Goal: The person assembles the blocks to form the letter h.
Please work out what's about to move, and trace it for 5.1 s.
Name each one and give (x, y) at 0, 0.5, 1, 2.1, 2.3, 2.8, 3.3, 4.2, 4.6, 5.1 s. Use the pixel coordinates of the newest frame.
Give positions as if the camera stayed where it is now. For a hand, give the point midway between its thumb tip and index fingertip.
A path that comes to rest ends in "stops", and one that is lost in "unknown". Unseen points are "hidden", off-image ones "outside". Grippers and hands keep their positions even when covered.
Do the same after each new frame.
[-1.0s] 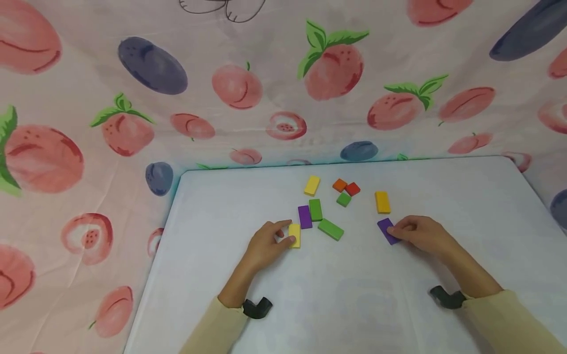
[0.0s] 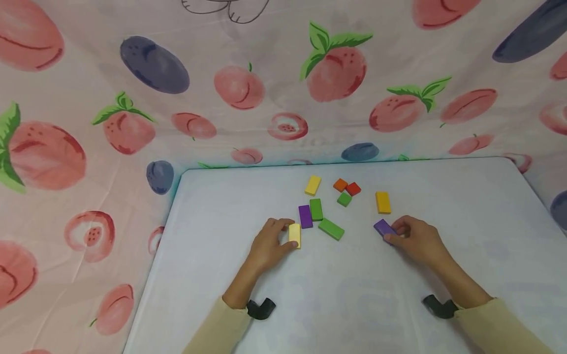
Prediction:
pale yellow rectangular block: (295, 235) (289, 236) (282, 238) stops
purple rectangular block: (385, 230) (368, 230) (330, 214) (287, 208) (289, 211) (290, 213) (286, 213) stops
green rectangular block: (316, 209) (316, 209) (316, 209) hidden hidden (325, 203) stops
purple rectangular block: (306, 216) (306, 216) (306, 216) hidden hidden hidden (316, 202) hidden hidden (316, 198)
left hand: (297, 233) (291, 233) (284, 235) stops
right hand: (389, 234) (369, 231) (329, 210) (288, 205) (289, 207) (291, 208) (289, 209) (290, 210) stops

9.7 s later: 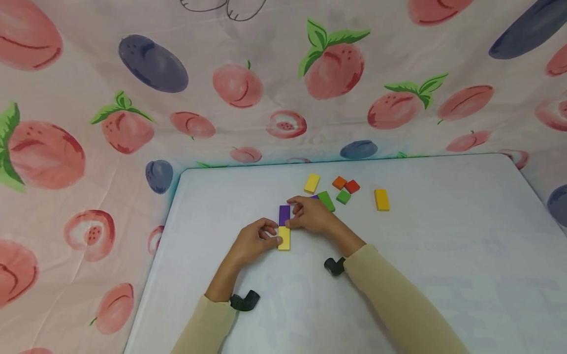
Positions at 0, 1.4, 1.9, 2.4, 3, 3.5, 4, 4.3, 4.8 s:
green rectangular block: (327, 201) (327, 201) (326, 201) (329, 201) (329, 199) (320, 194) (306, 192) (300, 194) (291, 195)
right hand: (288, 213) (326, 197) (326, 200) (329, 198) (328, 193) (322, 187) (307, 186) (301, 188) (294, 190)

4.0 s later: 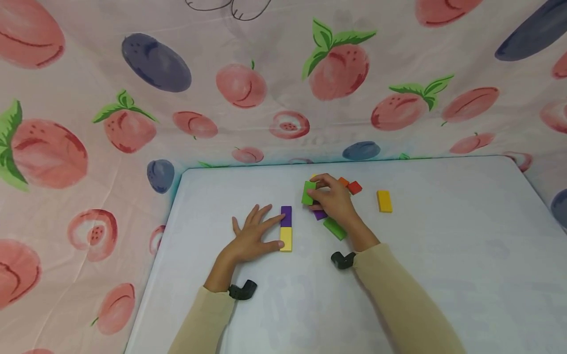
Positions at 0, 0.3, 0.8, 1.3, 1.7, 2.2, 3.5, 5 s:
green rectangular block: (308, 193) (302, 195) (294, 195) (290, 194) stops
right hand: (309, 187) (303, 188) (296, 190) (292, 189) (292, 189) (292, 190) stops

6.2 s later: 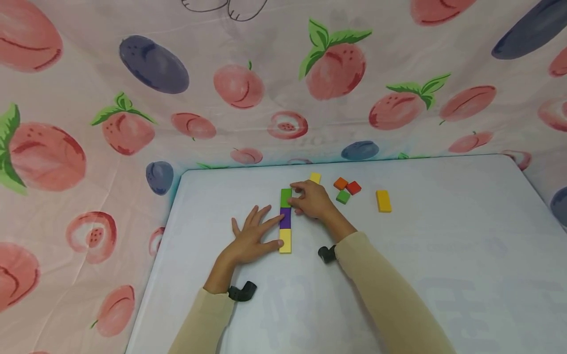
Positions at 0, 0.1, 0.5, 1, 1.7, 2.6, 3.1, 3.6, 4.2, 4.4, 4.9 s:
purple rectangular block: hidden hidden (316, 209) (316, 209) (316, 206) (316, 205) (311, 200) (303, 189) (294, 181) (290, 178) (288, 175)
right hand: (290, 193) (291, 191) (299, 181) (313, 193) (315, 201) (316, 202) (311, 195) (304, 183) (297, 175) (293, 173) (292, 171)

